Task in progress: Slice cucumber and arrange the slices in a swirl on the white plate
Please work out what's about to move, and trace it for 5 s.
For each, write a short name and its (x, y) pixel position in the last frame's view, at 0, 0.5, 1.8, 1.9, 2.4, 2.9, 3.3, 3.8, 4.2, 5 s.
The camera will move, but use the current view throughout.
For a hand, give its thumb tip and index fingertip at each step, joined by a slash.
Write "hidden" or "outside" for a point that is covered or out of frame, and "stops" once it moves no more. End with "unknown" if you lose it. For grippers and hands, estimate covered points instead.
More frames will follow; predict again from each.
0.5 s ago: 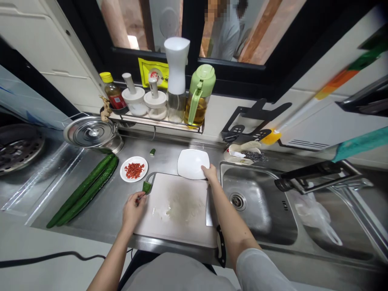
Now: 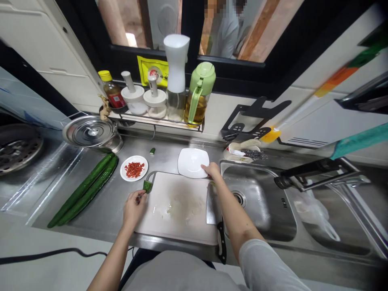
black-handled kitchen knife: (215, 217) (215, 217) (226, 215) (229, 216) (219, 216) (224, 214) (213, 214) (199, 213) (192, 214) (182, 219)
cut cucumber chunk: (147, 186) (147, 186) (147, 186) (147, 186) (146, 187) (147, 186) (151, 186) (173, 208) (178, 211) (176, 210)
left hand: (145, 194)/(145, 192) (146, 193)/(146, 191) (145, 197)/(145, 195) (145, 197)/(144, 195) (146, 193)/(142, 184) (151, 189)/(144, 180) (155, 191)/(149, 181) (171, 209)/(170, 201) (175, 214)/(177, 208) (175, 215)/(177, 211)
right hand: (201, 166)/(205, 168) (201, 167)/(207, 171) (228, 229)/(233, 226) (232, 231)/(236, 227) (226, 232)/(228, 226) (226, 227)/(231, 223) (216, 230)/(219, 225) (204, 226)/(204, 224) (199, 228)/(198, 227) (194, 236)/(190, 232)

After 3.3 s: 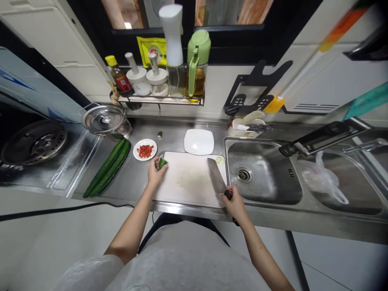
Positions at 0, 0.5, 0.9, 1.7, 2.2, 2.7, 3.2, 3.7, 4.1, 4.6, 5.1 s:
black-handled kitchen knife: (219, 180) (206, 181) (200, 182) (191, 186) (190, 184) (189, 183) stops
cut cucumber chunk: (162, 162) (183, 179) stops
left hand: (166, 165)/(160, 158) (181, 179)/(180, 173) (185, 183)/(187, 178) (185, 184)/(187, 181) (185, 183)/(186, 182) stops
right hand: (222, 193)/(225, 190) (212, 191)/(212, 191) (207, 193)/(207, 194) (203, 199)/(200, 197) (202, 198)/(199, 196) (200, 195)/(197, 195) (198, 194)/(196, 193) stops

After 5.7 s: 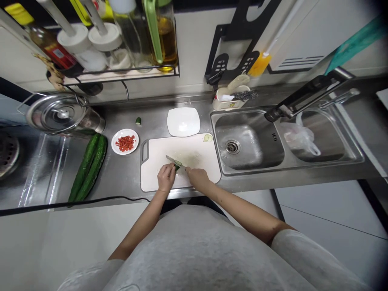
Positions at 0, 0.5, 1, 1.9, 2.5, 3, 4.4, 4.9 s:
black-handled kitchen knife: (179, 165) (186, 165) (192, 166) (196, 162) (184, 170) (184, 171) (180, 168) (180, 168)
thin cucumber slice: hidden (180, 161) (183, 160) (164, 145) stops
left hand: (174, 168)/(175, 165) (174, 162)/(170, 156) (182, 157)/(182, 155) (161, 145)/(161, 142) (175, 169)/(175, 165) stops
right hand: (192, 173)/(190, 172) (194, 172)/(193, 167) (196, 172)/(194, 162) (204, 172)/(202, 167) (195, 181)/(192, 176) (195, 180)/(192, 176) (193, 177)/(190, 176) (193, 176)/(190, 176)

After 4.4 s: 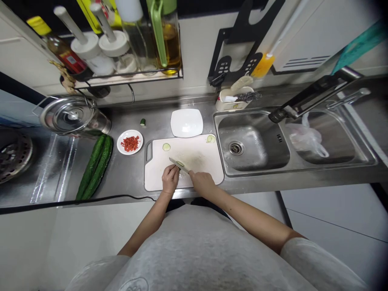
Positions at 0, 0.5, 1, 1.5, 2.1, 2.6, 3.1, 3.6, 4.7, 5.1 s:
black-handled kitchen knife: (183, 168) (183, 168) (183, 166) (183, 166) (182, 166) (182, 165) (182, 165) (189, 164) (200, 169) (204, 168)
thin cucumber slice: hidden hidden hidden hidden hidden hidden hidden (183, 161) (168, 148) (170, 146)
right hand: (196, 177)/(193, 177) (196, 176)/(193, 176) (194, 175)/(192, 175) (193, 174)/(191, 174) (193, 174)/(191, 174) (193, 173)/(191, 173) (194, 174)/(191, 173) (199, 171)/(195, 166) (211, 175)/(208, 167) (215, 175)/(212, 166)

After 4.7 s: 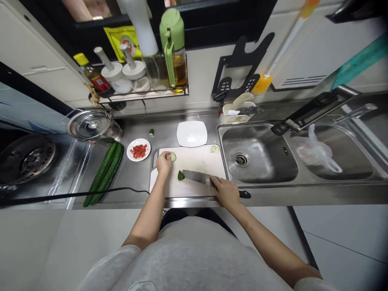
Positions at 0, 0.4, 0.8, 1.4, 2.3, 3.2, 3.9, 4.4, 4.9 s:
black-handled kitchen knife: (204, 179) (207, 177) (208, 176) (200, 176) (190, 178) (186, 176) (185, 176) stops
left hand: (169, 156)/(171, 154) (171, 154)/(173, 152) (172, 152)/(173, 151) (178, 176)/(179, 173) (181, 177)/(182, 173) stops
right hand: (214, 185)/(211, 177) (218, 185)/(215, 176) (219, 186)/(216, 178) (207, 184)/(208, 185) (199, 186)/(199, 186) (198, 186)/(197, 186) (197, 185)/(195, 185) stops

